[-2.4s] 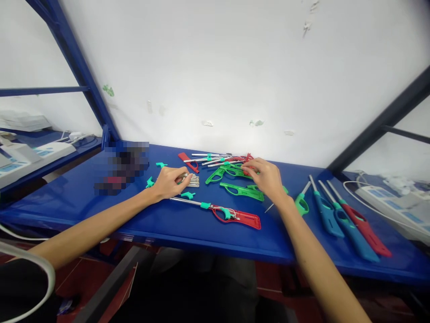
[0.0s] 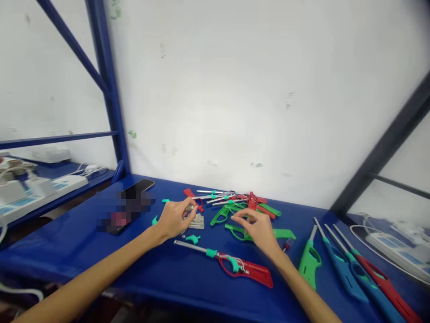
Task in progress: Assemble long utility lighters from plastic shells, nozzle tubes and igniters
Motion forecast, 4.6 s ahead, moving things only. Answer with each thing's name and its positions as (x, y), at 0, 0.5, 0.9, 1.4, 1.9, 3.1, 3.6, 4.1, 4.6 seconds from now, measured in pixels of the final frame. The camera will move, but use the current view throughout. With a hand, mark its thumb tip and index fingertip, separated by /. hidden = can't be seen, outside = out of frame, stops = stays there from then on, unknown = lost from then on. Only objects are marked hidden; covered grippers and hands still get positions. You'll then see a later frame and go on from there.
clear plastic fuel tank: (190, 210) (212, 219) (211, 221) (210, 217) (208, 222) (213, 227) (220, 230) stops
small metal lever clip: hidden hidden (226, 219) (227, 220) (226, 221) (227, 226) (225, 229) (224, 233) (225, 235)
left hand: (200, 210)/(198, 204) (213, 220)/(216, 221) (209, 222)/(215, 222) (209, 221)/(212, 220) (212, 221)/(212, 223) (211, 229)/(216, 228) (216, 232)/(223, 226) (215, 235)/(224, 233) (216, 232)/(225, 232)
right hand: (235, 215)/(237, 217) (219, 217)/(220, 224) (225, 214)/(229, 222) (226, 215)/(229, 224) (224, 215)/(225, 223) (225, 217)/(230, 232) (224, 223)/(228, 232) (225, 226)/(226, 234) (226, 228)/(226, 236)

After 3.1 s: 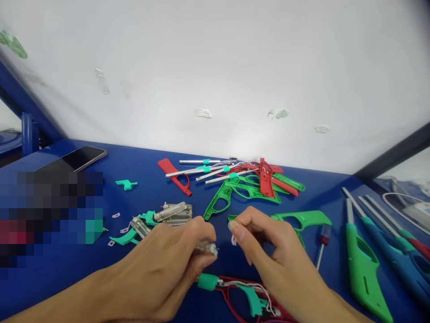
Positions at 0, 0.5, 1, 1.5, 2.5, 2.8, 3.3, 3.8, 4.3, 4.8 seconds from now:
clear plastic fuel tank: (205, 247) (221, 259) (223, 266) (225, 270) (226, 268) (226, 270) (230, 267) (219, 250) (214, 245) (218, 249)
small metal lever clip: (234, 240) (233, 251) (231, 265) (232, 269) hidden hidden hidden (230, 251) (227, 245) (227, 247)
left hand: (201, 252)/(212, 249) (212, 264)/(228, 246) (210, 273)/(230, 263) (213, 273)/(233, 263) (203, 254)/(238, 254) (201, 262)/(246, 256) (209, 262)/(243, 263) (212, 246)/(223, 239) (207, 247)/(222, 235) (208, 250)/(224, 239)
right hand: (231, 222)/(240, 249) (230, 236)/(238, 256) (234, 250)/(235, 265) (235, 250)/(235, 270) (233, 259)/(218, 264) (231, 258)/(216, 268) (236, 253)/(229, 287) (231, 238)/(235, 266) (231, 239)/(231, 261) (231, 237)/(232, 259)

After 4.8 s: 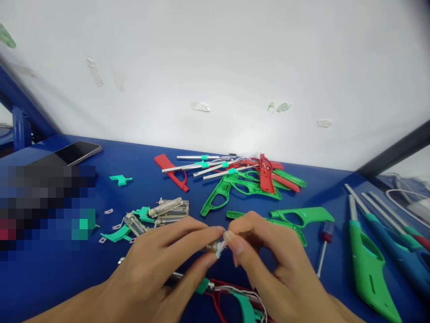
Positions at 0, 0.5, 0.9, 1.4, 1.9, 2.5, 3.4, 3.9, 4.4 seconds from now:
clear plastic fuel tank: (214, 246) (214, 250) (213, 251) (215, 245) (205, 258) (211, 264) (211, 258) stops
left hand: (203, 247)/(221, 235) (212, 250)/(224, 247) (213, 248)/(222, 246) (210, 246)/(225, 233) (233, 282)/(225, 225) (232, 297)/(221, 230) (218, 271)/(219, 233) (219, 270)/(221, 234) (215, 266)/(222, 236)
right hand: (228, 233)/(229, 257) (224, 236)/(227, 260) (229, 229)/(246, 272) (209, 257)/(217, 255) (222, 242)/(217, 252) (212, 258)/(210, 266) (209, 264)/(203, 278) (210, 266)/(201, 273) (211, 265)/(205, 276)

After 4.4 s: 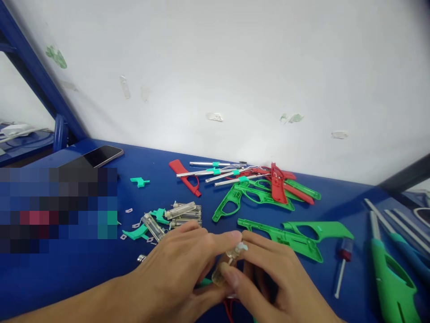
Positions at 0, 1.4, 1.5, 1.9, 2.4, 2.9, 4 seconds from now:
clear plastic fuel tank: (228, 264) (270, 203) (273, 200) (272, 199) (258, 201) (249, 218) (283, 271)
red lighter shell with nozzle tube and trigger: (230, 307) (230, 307) (230, 307) (230, 307) (268, 322) (258, 309) (248, 282)
left hand: (232, 269)/(238, 241) (214, 235)/(229, 239) (212, 234)/(229, 237) (220, 254)/(239, 255) (240, 316)/(249, 299) (245, 318)/(236, 293) (228, 268)/(240, 274)
right hand: (226, 269)/(219, 280) (264, 206)/(275, 229) (266, 206)/(279, 228) (265, 206)/(274, 219) (256, 210)/(262, 212) (248, 224)/(252, 224) (279, 281)/(284, 275)

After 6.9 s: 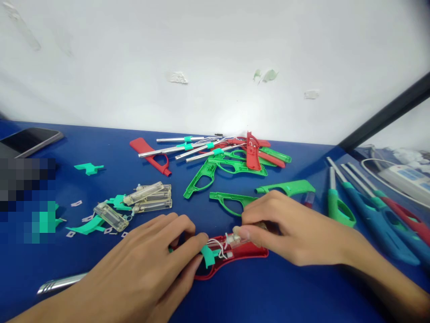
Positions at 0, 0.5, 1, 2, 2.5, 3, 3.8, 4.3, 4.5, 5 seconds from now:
red lighter shell with nozzle tube and trigger: (216, 253) (216, 256) (215, 254) (214, 255) (215, 255) (215, 256) (216, 257) (220, 260) stops
left hand: (188, 252)/(214, 241) (191, 250)/(208, 248) (194, 247)/(205, 253) (194, 253)/(211, 249) (194, 253)/(211, 249) (194, 253)/(211, 247) (187, 257)/(212, 246) (217, 241)/(224, 246) (221, 238)/(226, 247) (218, 241)/(225, 248)
right hand: (236, 239)/(270, 240) (234, 235)/(268, 240) (233, 234)/(270, 239) (233, 238)/(269, 240) (234, 237)/(271, 238) (233, 236)/(269, 240) (233, 233)/(268, 236) (235, 232)/(269, 241) (237, 229)/(271, 238) (238, 228)/(266, 240)

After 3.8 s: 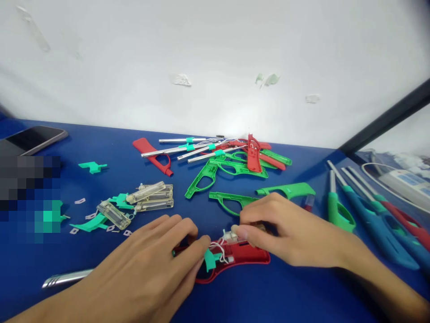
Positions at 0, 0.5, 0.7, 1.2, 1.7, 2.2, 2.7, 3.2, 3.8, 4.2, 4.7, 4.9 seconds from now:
clear plastic fuel tank: (236, 236) (238, 237) (240, 238) (241, 237) (244, 241) (243, 244) (242, 247) (239, 242) (238, 238) (233, 236) stops
red lighter shell with nozzle tube and trigger: (218, 257) (222, 260) (223, 260) (223, 260) (224, 262) (224, 262) (221, 261) (219, 263) (218, 265) stops
left hand: (188, 256)/(214, 247) (219, 242)/(225, 246) (222, 239)/(227, 248) (219, 241)/(226, 248) (220, 242)/(233, 241) (220, 243)/(230, 254) (217, 234)/(218, 245) (212, 238)/(228, 236) (214, 239)/(226, 246) (210, 237)/(221, 244) stops
right hand: (234, 234)/(269, 237) (237, 233)/(270, 243) (238, 230)/(272, 239) (240, 229)/(267, 242) (242, 233)/(268, 245) (241, 237)/(271, 247) (241, 240)/(274, 248) (240, 236)/(270, 245) (238, 233)/(269, 243) (235, 241)/(265, 248) (239, 242)/(266, 251) (235, 243)/(263, 252)

